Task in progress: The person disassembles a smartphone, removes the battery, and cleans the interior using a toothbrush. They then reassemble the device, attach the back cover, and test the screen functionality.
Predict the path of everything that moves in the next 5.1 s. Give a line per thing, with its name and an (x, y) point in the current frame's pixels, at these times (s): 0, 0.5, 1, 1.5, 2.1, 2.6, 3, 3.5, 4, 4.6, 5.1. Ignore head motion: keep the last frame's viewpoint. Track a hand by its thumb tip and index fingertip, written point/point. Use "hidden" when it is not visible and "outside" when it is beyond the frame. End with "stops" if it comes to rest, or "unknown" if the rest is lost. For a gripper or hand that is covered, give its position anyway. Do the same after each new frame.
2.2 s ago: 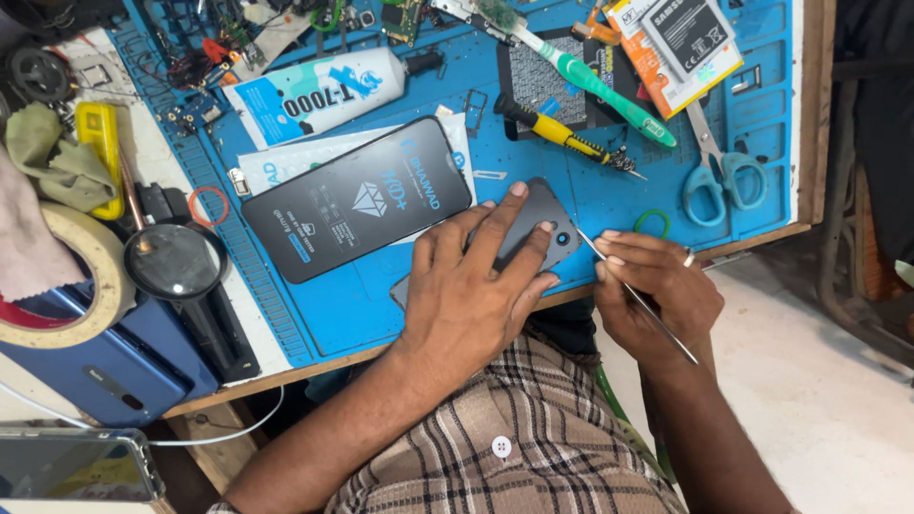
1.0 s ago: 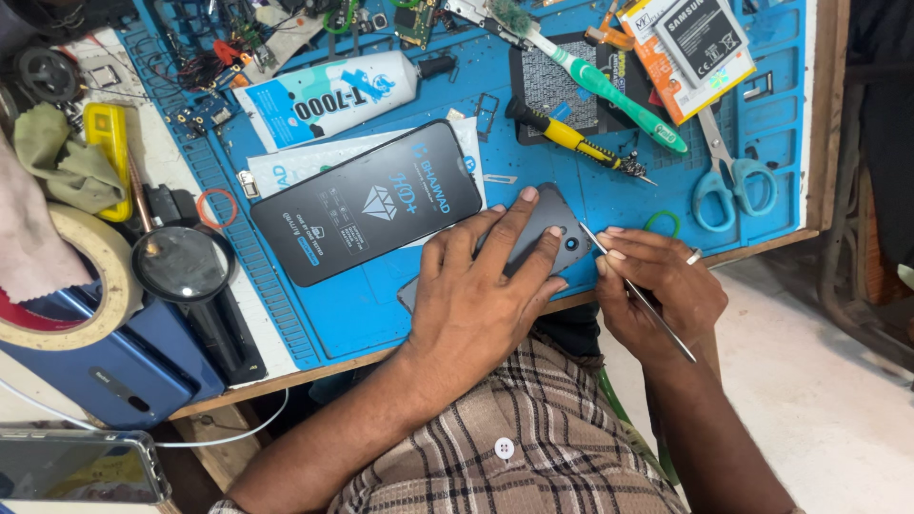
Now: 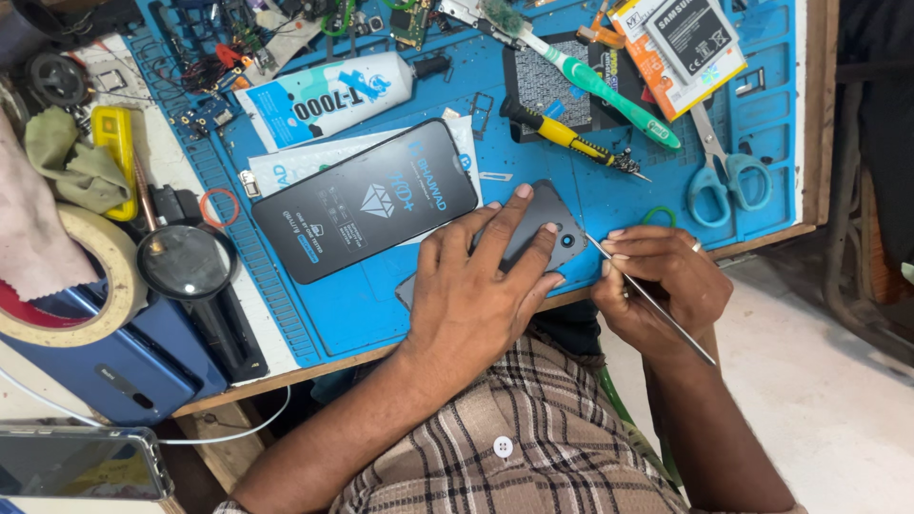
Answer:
right hand: (604, 253)/(622, 265) (607, 255)/(622, 263) (602, 260)/(620, 269) (601, 253)/(619, 261) (602, 256)/(620, 264) (608, 256)/(624, 263) (602, 255)/(616, 256) (596, 251)/(611, 254) (596, 247)/(610, 247) (604, 255)/(620, 262) (603, 259)/(622, 267)

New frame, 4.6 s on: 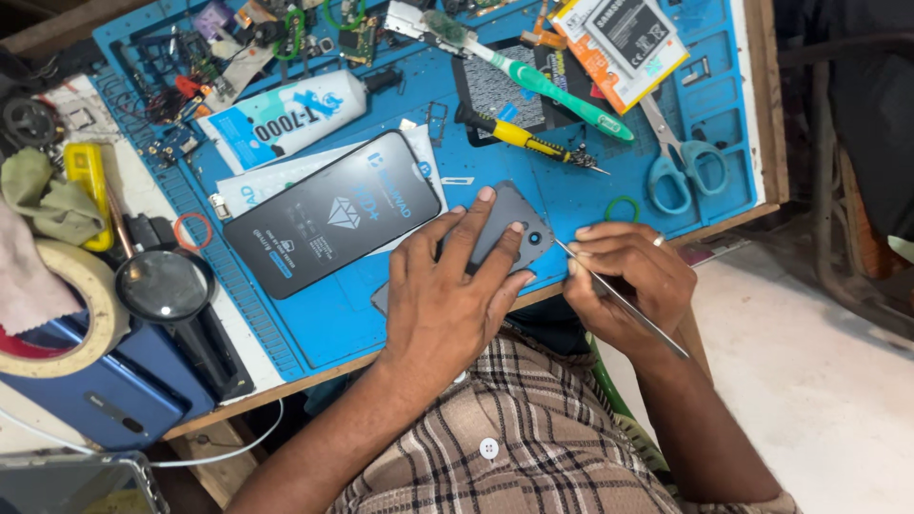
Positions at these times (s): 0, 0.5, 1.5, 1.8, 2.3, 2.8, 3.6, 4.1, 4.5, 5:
metal tweezers: (620, 297) (618, 301) (621, 302) (618, 301) (673, 254) (646, 291) (587, 312) (600, 312) (585, 294) (585, 288)
left hand: (528, 282)/(515, 231) (527, 281)/(512, 232) (528, 280)/(516, 231) (526, 281)/(514, 233) (525, 287)/(513, 230) (518, 291)/(497, 229) (519, 285)/(507, 235) stops
right hand: (568, 255)/(582, 261) (568, 259)/(585, 265) (572, 253)/(586, 261) (571, 257)/(582, 260) (622, 253)/(619, 243) (615, 273)/(612, 260) (562, 276)/(566, 279) (566, 276)/(574, 281) (555, 261)/(559, 264) (560, 256)/(559, 258)

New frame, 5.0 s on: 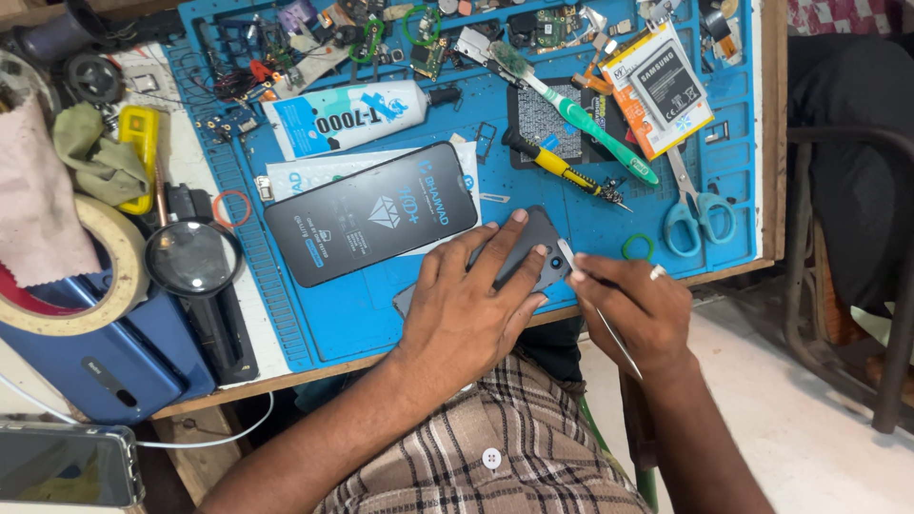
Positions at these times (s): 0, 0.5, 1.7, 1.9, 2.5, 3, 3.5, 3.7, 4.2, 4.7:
grey smartphone: (484, 268) (483, 270) (484, 266) (485, 267) (483, 274) (508, 299) (537, 280) (546, 269) (517, 255) (540, 246)
metal tweezers: (600, 311) (611, 332) (599, 336) (597, 325) (592, 342) (662, 316) (661, 322) (638, 314) (617, 285) (650, 289)
left hand: (540, 303)/(539, 253) (542, 303)/(536, 255) (540, 302)/(537, 252) (542, 302)/(536, 252) (543, 305)/(538, 252) (508, 342)/(495, 260) (523, 314)/(523, 238) (535, 317)/(512, 225) (529, 336)/(523, 246) (526, 315)/(457, 192)
right hand: (576, 280)/(578, 281) (583, 304)/(589, 304) (576, 301)/(580, 303) (574, 290)/(580, 289) (571, 293)/(579, 298) (616, 274)/(646, 273) (617, 310)/(629, 287) (591, 299)/(609, 278) (581, 274)/(581, 255) (603, 277)/(615, 263)

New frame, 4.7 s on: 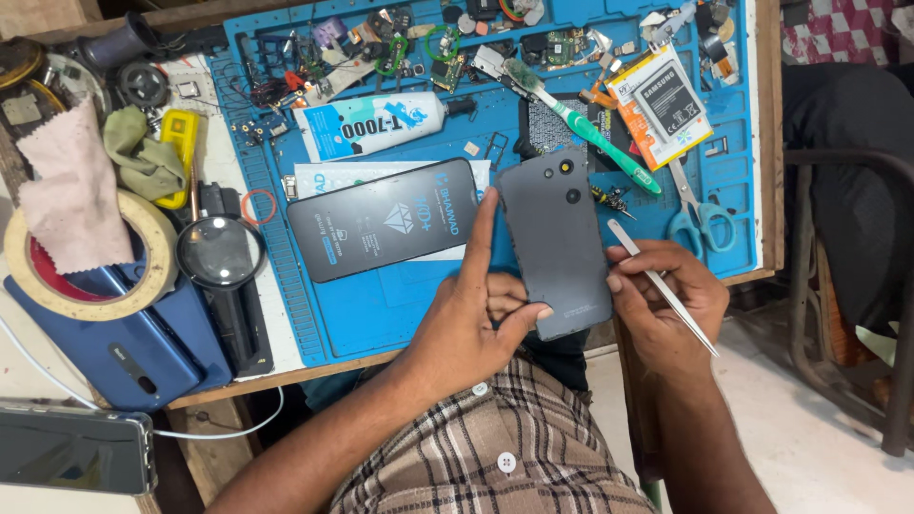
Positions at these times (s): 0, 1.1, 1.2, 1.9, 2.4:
grey smartphone: (556, 243) (526, 296) (529, 296) stops
metal tweezers: (661, 286) (620, 299) (573, 330) (561, 326) (558, 325)
left hand: (542, 308)/(478, 189) (504, 358)/(487, 269) (512, 360)/(494, 271) stops
right hand: (615, 274)/(627, 260) (597, 269)/(583, 250) (554, 306)/(562, 290) (541, 297)/(550, 300) (543, 299)/(550, 299)

